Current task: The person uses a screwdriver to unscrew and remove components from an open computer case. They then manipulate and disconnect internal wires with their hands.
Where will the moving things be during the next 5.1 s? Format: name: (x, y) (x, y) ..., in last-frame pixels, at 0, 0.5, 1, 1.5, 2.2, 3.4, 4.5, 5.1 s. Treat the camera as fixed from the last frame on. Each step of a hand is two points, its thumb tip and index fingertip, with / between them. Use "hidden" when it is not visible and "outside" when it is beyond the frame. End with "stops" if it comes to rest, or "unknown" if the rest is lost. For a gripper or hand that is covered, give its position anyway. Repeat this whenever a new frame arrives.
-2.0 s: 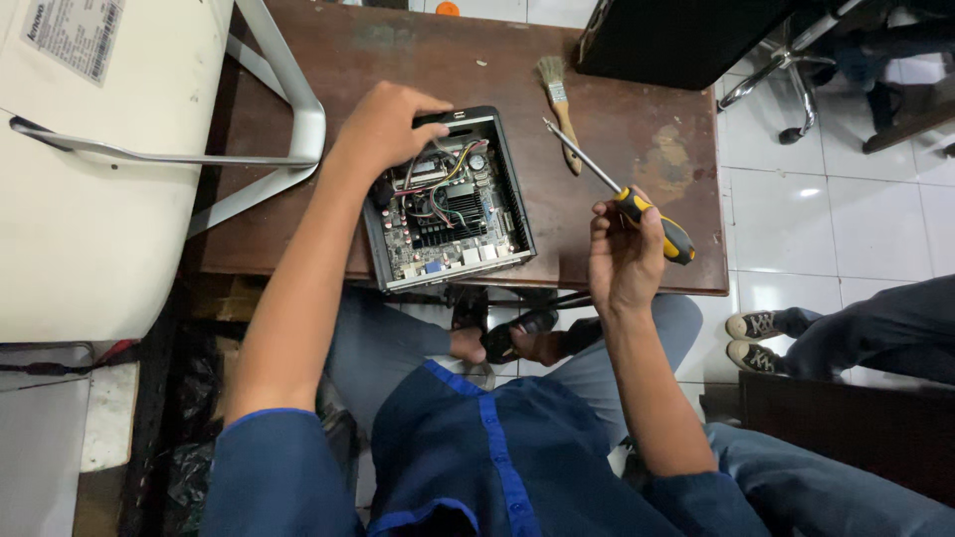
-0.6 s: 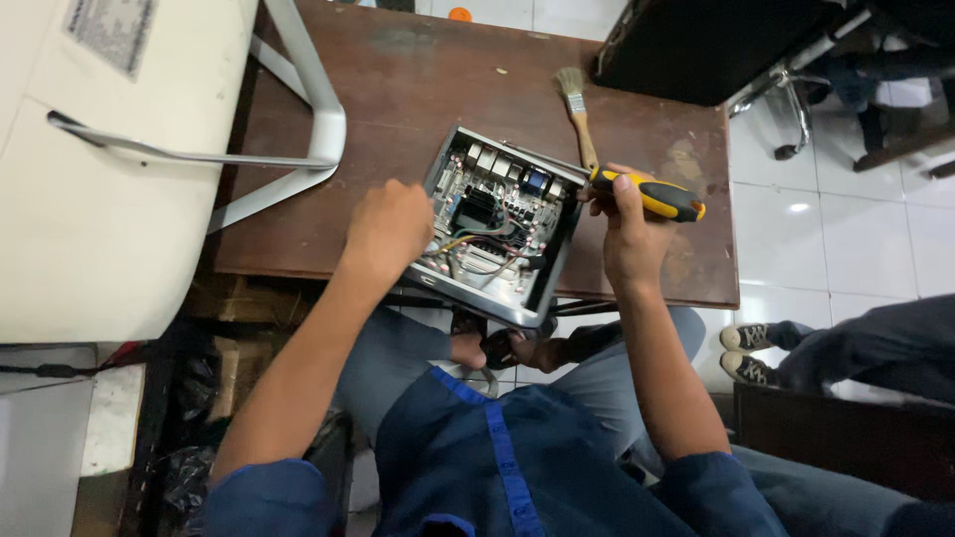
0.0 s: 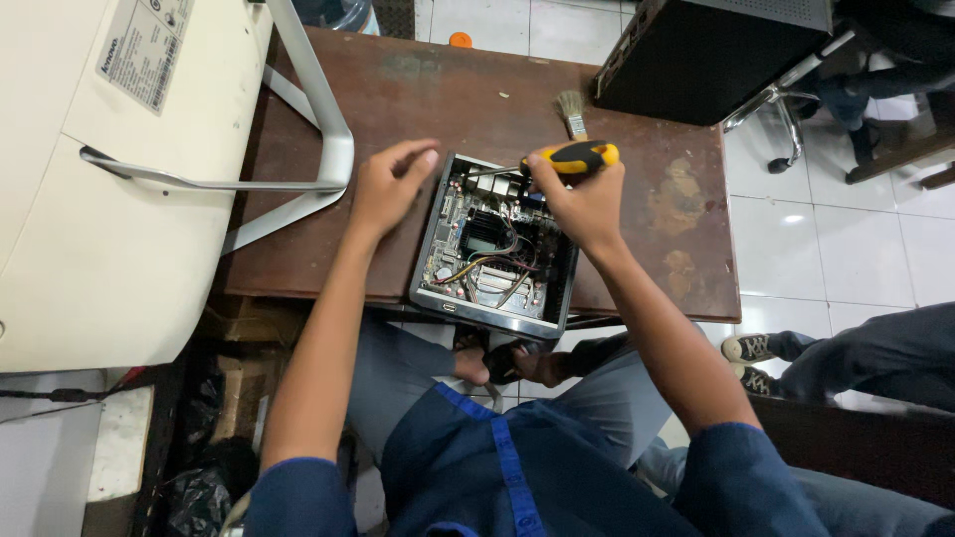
yellow and black screwdriver: (548, 161) (517, 147) (503, 133) (491, 126) (466, 128) (450, 123) (451, 121) (464, 127)
left hand: (436, 153)/(436, 143) (429, 151)/(443, 150) (425, 148)/(442, 147) (425, 148)/(441, 146) (462, 162)/(456, 157) (460, 159)/(448, 161) (456, 158)/(447, 156) (466, 158)/(457, 157)
right hand: (530, 159)/(532, 166) (507, 149)/(520, 153) (480, 141)/(500, 143) (465, 145)/(495, 143) (445, 145)/(483, 139) (465, 122)/(430, 109) (447, 115)/(438, 68) (486, 108)/(461, 78)

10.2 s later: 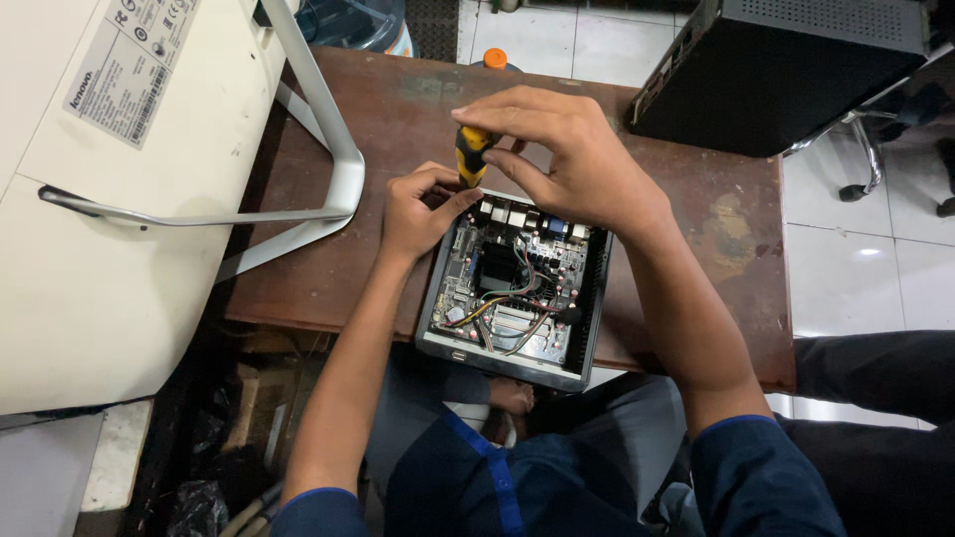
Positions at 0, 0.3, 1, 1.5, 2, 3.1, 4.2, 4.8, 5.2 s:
right hand: (487, 151)/(455, 119) (485, 150)/(455, 118) (463, 155)/(470, 123) (466, 152)/(443, 111) (497, 136)/(458, 100) (467, 158)/(447, 106) (478, 125)/(460, 78) (469, 137)/(456, 97) (499, 128)/(460, 98)

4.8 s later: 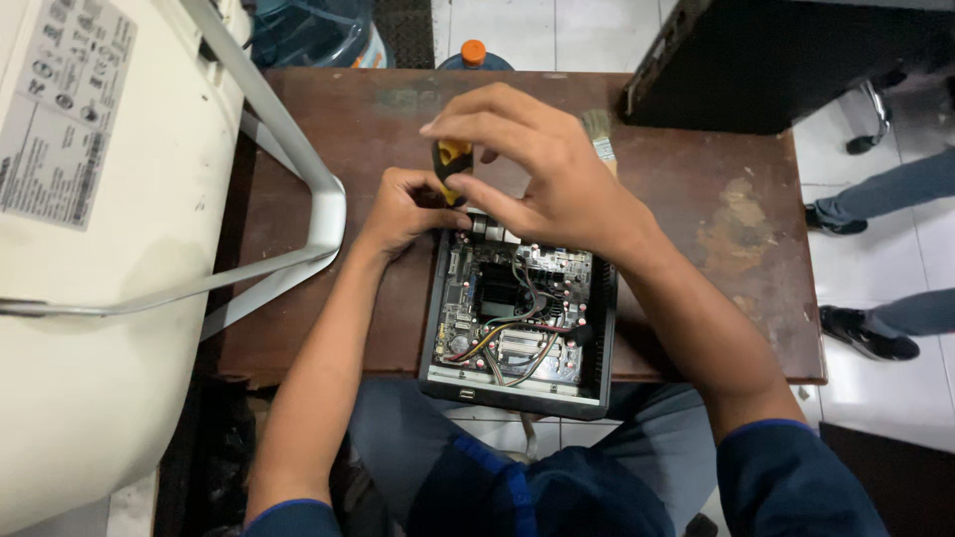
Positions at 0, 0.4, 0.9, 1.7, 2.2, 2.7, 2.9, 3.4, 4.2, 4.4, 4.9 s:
right hand: (449, 176)/(429, 134) (482, 159)/(434, 134) (466, 161)/(443, 125) (461, 165)/(432, 136) (461, 166)/(434, 134) (455, 171)/(437, 130) (453, 171)/(435, 128) (463, 167)/(434, 124) (463, 170)/(436, 125) stops

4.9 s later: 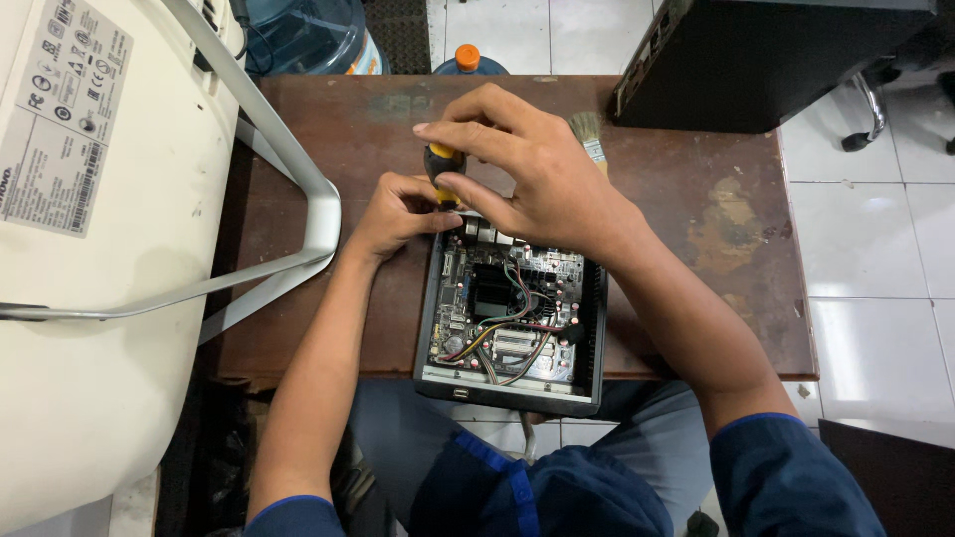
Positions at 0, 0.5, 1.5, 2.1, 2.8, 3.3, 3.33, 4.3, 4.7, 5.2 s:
right hand: (442, 175)/(420, 129) (439, 178)/(421, 133) (453, 172)/(420, 129) (443, 175)/(423, 126) (450, 174)/(420, 135) (470, 165)/(418, 133) (471, 166)/(418, 132) (457, 172)/(421, 130) (461, 170)/(424, 137) (442, 184)/(429, 145)

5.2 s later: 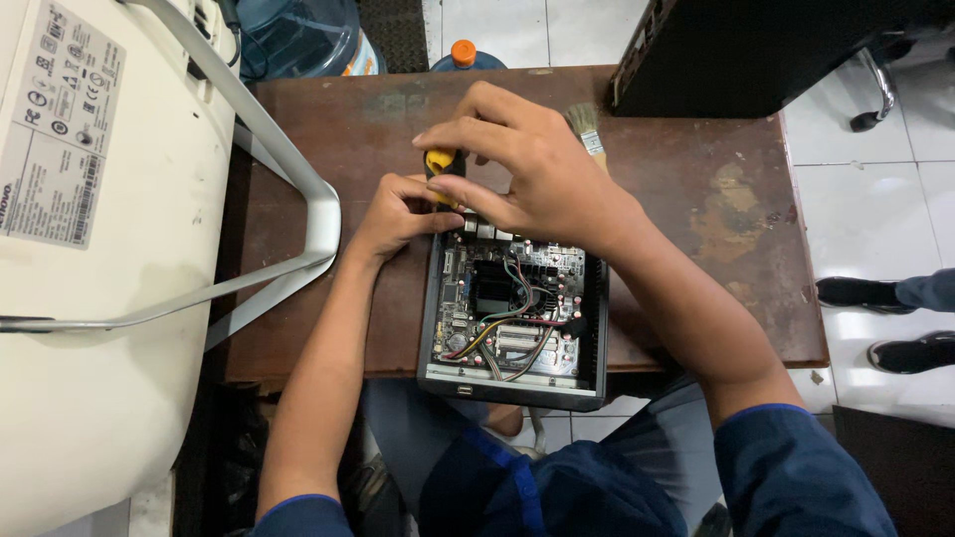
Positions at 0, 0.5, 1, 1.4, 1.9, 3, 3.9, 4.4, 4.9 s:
right hand: (433, 183)/(418, 144) (437, 176)/(422, 141) (447, 173)/(420, 137) (443, 180)/(422, 147) (452, 179)/(427, 148) (441, 174)/(415, 125) (438, 210)/(421, 168) (440, 198)/(419, 164) (424, 211)/(424, 165)

